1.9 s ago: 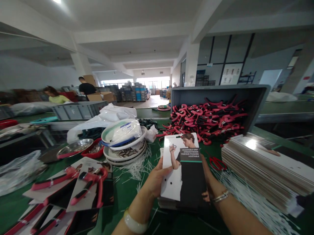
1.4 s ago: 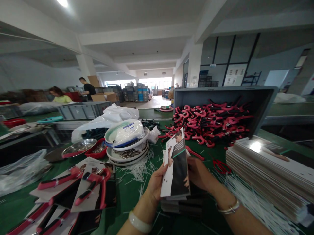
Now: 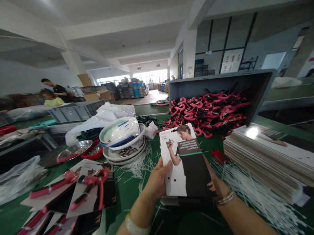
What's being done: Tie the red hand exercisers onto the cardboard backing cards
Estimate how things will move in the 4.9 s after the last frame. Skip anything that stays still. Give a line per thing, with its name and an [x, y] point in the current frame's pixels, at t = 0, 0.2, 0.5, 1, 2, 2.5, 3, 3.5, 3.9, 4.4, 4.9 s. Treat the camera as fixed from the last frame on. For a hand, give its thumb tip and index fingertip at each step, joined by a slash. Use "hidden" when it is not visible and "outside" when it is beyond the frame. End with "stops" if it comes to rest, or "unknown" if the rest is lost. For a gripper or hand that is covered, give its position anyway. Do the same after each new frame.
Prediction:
printed cardboard backing card: [185, 162] [184, 161] [185, 162] [173, 162] [175, 172] [157, 165] [166, 167] [186, 162] [187, 162] [178, 163] [179, 165]
left hand: [173, 162]/[170, 150] [175, 163]/[170, 149] [176, 164]/[172, 150] [165, 163]/[169, 161] [165, 172]/[166, 168] [158, 163]/[159, 157] [163, 164]/[164, 162] [175, 165]/[173, 155] [180, 166]/[174, 154] [174, 167]/[170, 157] [173, 171]/[166, 158]

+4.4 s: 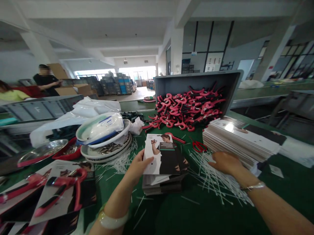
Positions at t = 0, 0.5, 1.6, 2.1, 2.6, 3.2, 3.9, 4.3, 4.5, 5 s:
printed cardboard backing card: [161, 154] [162, 156] [161, 152] [159, 148] [157, 149] [158, 150] [155, 141] [159, 139] [159, 139] [157, 142]
white zip tie: hidden [229, 158] [182, 157] [166, 137] [159, 147] [169, 142] [140, 142] [143, 145] [147, 144] [147, 145]
left hand: [157, 157]/[153, 149] [156, 162]/[150, 151] [155, 160]/[149, 160] [156, 155]/[150, 155] [153, 158]/[148, 157] [158, 160]/[156, 157] [144, 142]/[144, 144] [148, 143]/[150, 148] [154, 148]/[154, 152] [154, 151]/[156, 151]
right hand: [208, 160]/[212, 162] [223, 141]/[222, 145] [172, 160]/[169, 164] [162, 152]/[163, 158] [158, 153]/[162, 158] [167, 148]/[168, 153] [165, 154]/[159, 148] [163, 150]/[161, 143] [163, 151]/[161, 143] [164, 154]/[160, 146]

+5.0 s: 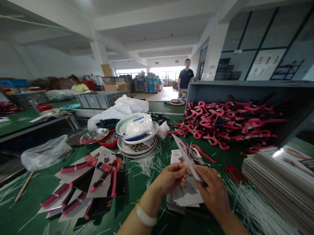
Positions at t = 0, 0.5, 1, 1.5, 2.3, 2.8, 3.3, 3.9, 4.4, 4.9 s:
printed cardboard backing card: [188, 158] [198, 152] [194, 154] [182, 158] [189, 160] [194, 167] stops
red and black hand exerciser: [203, 153] [203, 153] [203, 153] [203, 153] [204, 153] [216, 142] [191, 165] [193, 170] [191, 171] [189, 170]
white zip tie: [188, 170] [198, 165] [196, 165] [178, 167] [192, 172] [192, 172] hidden hidden hidden hidden
left hand: [186, 170]/[186, 169] [200, 163]/[198, 165] [198, 164]/[196, 166] [180, 164]/[181, 164] [175, 166]/[173, 159] [183, 180]/[180, 163] [183, 180]/[180, 163] [191, 157]/[190, 154] [191, 156]/[192, 156] [191, 156]/[191, 156]
right hand: [197, 176]/[192, 166] [207, 166]/[204, 161] [202, 169]/[200, 163] [194, 178]/[187, 166] [209, 155]/[210, 152] [221, 146]/[222, 148] [201, 171]/[194, 163] [196, 174]/[193, 177] [195, 178]/[196, 181] [193, 178]/[194, 182]

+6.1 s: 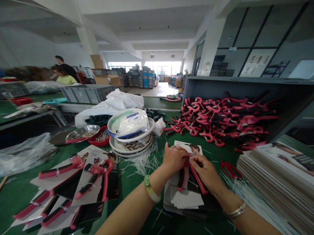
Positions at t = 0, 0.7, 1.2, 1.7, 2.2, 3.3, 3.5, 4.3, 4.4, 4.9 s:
white zip tie: hidden hidden hidden hidden hidden hidden [189, 169] [183, 173] [184, 173] [186, 171]
left hand: [189, 156]/[191, 157] [189, 157]/[191, 158] [189, 158]/[191, 158] [190, 160]/[192, 159] [188, 157]/[190, 158] [189, 174]/[189, 165] [181, 169]/[175, 157] [176, 172]/[179, 173] stops
right hand: [190, 159]/[189, 162] [190, 160]/[191, 164] [191, 160]/[191, 164] [189, 161]/[190, 165] [192, 161]/[190, 160] [192, 172]/[188, 175] [199, 178]/[195, 179] [187, 170]/[186, 174] [186, 169]/[184, 167] [186, 172]/[182, 163]

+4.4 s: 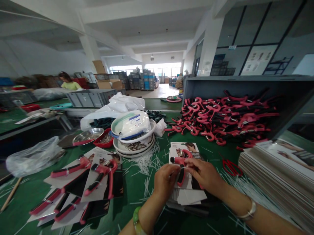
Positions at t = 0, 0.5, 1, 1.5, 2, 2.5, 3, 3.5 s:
white zip tie: [182, 168] [183, 167] [184, 167] [186, 165] [184, 167] [186, 168] [191, 170] [185, 166]
left hand: [177, 170]/[181, 170] [179, 169]/[181, 169] [179, 167]/[182, 168] [181, 166]/[184, 167] [183, 167]/[183, 166] [186, 168]/[185, 168] [181, 174]/[184, 171] [183, 172]/[186, 166]
right hand: [187, 166]/[184, 165] [186, 169]/[182, 161] [186, 169]/[184, 163] [186, 170]/[184, 163] [184, 169]/[186, 172] [185, 169]/[188, 172] [202, 167]/[200, 171] [189, 163]/[188, 169]

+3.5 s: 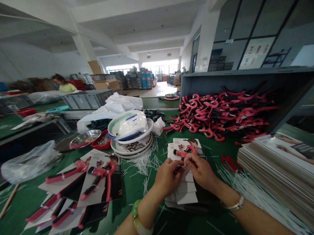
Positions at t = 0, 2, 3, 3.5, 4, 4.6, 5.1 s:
red and black hand exerciser: [187, 159] [192, 161] [193, 161] [194, 162] [190, 164] stops
white zip tie: [184, 166] [191, 159] [192, 163] [192, 163] [182, 170] hidden hidden
red-handled scissors: [231, 164] [230, 164] [216, 174] [213, 171] [223, 178] [206, 168] [200, 164]
left hand: [182, 171]/[185, 166] [195, 163]/[192, 165] [190, 164]/[190, 168] [190, 164]/[188, 170] [173, 155]/[172, 153] [184, 169]/[181, 168] [185, 168]/[181, 169]
right hand: [188, 163]/[187, 169] [224, 160]/[224, 161] [208, 167]/[209, 174] [207, 162]/[206, 174] [215, 186]/[208, 180] [205, 180]/[203, 175] [201, 176]/[197, 171]

